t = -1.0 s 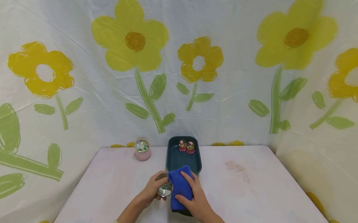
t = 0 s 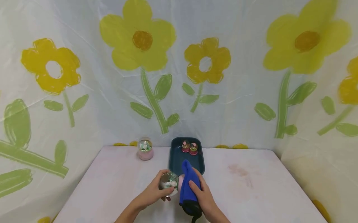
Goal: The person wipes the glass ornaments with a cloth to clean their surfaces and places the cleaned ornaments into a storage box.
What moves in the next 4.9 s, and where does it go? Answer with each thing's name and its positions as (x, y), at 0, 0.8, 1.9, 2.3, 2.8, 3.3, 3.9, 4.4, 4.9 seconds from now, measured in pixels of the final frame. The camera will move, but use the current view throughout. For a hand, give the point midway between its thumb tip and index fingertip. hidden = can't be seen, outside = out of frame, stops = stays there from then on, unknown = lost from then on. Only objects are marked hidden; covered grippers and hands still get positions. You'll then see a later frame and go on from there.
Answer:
snow globe with pink base: (174, 183) (174, 184) (176, 185) (175, 187) (175, 186) (176, 190) (176, 183) (176, 177) (177, 175)
blue and black cleaning cloth: (190, 188) (190, 190) (192, 190) (190, 190) (192, 192) (193, 195) (194, 191) (191, 187) (191, 181)
left hand: (178, 178) (178, 181) (179, 183) (178, 183) (178, 183) (181, 190) (176, 179) (176, 174) (178, 173)
right hand: (196, 173) (196, 175) (196, 181) (193, 185) (196, 176) (196, 178) (202, 173) (207, 171) (199, 173)

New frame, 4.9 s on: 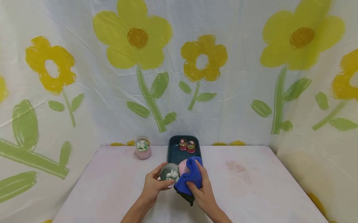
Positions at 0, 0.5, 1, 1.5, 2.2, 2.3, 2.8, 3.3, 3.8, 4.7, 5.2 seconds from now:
snow globe with pink base: (175, 173) (174, 181) (171, 189) (169, 176) (171, 176) (170, 176) (172, 178) (173, 179) (176, 179) (171, 179) (171, 174)
blue and black cleaning cloth: (189, 179) (189, 186) (189, 192) (184, 182) (183, 180) (182, 183) (187, 185) (188, 187) (190, 187) (184, 186) (184, 180)
left hand: (176, 171) (179, 179) (172, 182) (169, 172) (173, 174) (174, 175) (176, 176) (177, 176) (180, 177) (171, 174) (172, 170)
right hand: (197, 170) (190, 172) (191, 177) (193, 170) (188, 172) (188, 172) (189, 170) (188, 173) (189, 173) (189, 172) (189, 169)

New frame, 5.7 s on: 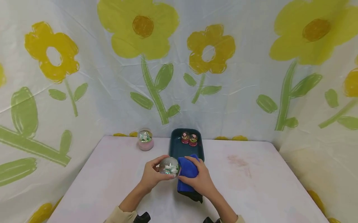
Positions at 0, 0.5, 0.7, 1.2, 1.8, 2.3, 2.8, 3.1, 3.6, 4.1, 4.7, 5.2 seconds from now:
snow globe with pink base: (173, 168) (175, 165) (175, 164) (176, 157) (184, 148) (189, 144) (192, 143) (192, 142) (193, 143) (193, 145) stops
blue and black cleaning cloth: (189, 177) (191, 179) (190, 179) (201, 184) (211, 189) (211, 191) (212, 189) (211, 189) (216, 184) (215, 183) (214, 185) (213, 185)
left hand: (177, 166) (179, 160) (180, 160) (181, 151) (191, 140) (197, 137) (199, 137) (200, 136) (202, 136) (201, 139) (201, 141) (197, 133)
right hand: (189, 166) (194, 164) (194, 165) (204, 168) (214, 174) (214, 176) (214, 175) (215, 174) (220, 168) (217, 168) (215, 170) (213, 170)

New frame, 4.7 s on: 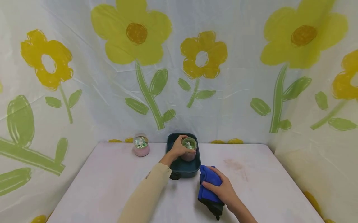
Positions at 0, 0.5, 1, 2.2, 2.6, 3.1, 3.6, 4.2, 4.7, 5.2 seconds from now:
blue and black cleaning cloth: (210, 189) (209, 189) (202, 191) (192, 195) (187, 195) (184, 197) (184, 199) (187, 198) (192, 196) (194, 195)
left hand: (197, 145) (193, 137) (165, 123) (140, 148) (145, 150) (147, 149) (148, 151) (147, 153) (146, 150) (147, 145)
right hand: (211, 174) (209, 174) (202, 176) (192, 182) (185, 184) (184, 184) (183, 184) (187, 183) (192, 182) (194, 181)

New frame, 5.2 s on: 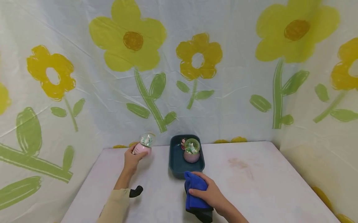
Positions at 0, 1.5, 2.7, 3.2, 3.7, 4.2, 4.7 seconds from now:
snow globe with pink base: (144, 145) (171, 172) (176, 180) (175, 185) (176, 181) (173, 177) (175, 175)
blue and black cleaning cloth: (197, 195) (195, 182) (188, 183) (192, 193) (193, 184) (189, 180) (187, 183)
left hand: (150, 148) (171, 170) (179, 173) (179, 179) (178, 174) stops
right hand: (198, 180) (205, 167) (194, 168) (189, 174) (201, 166) (194, 168) (185, 174)

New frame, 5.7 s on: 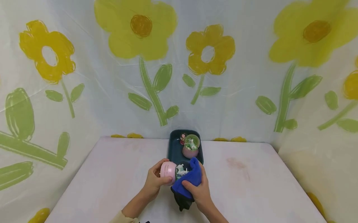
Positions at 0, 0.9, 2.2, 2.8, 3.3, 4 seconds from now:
snow globe with pink base: (175, 173) (171, 186) (179, 169) (180, 170) (180, 165) (180, 172)
blue and black cleaning cloth: (187, 183) (188, 198) (190, 181) (194, 182) (192, 175) (194, 182)
left hand: (177, 170) (175, 179) (182, 167) (184, 163) (182, 160) (184, 169)
right hand: (195, 170) (184, 185) (190, 169) (197, 167) (197, 161) (192, 171)

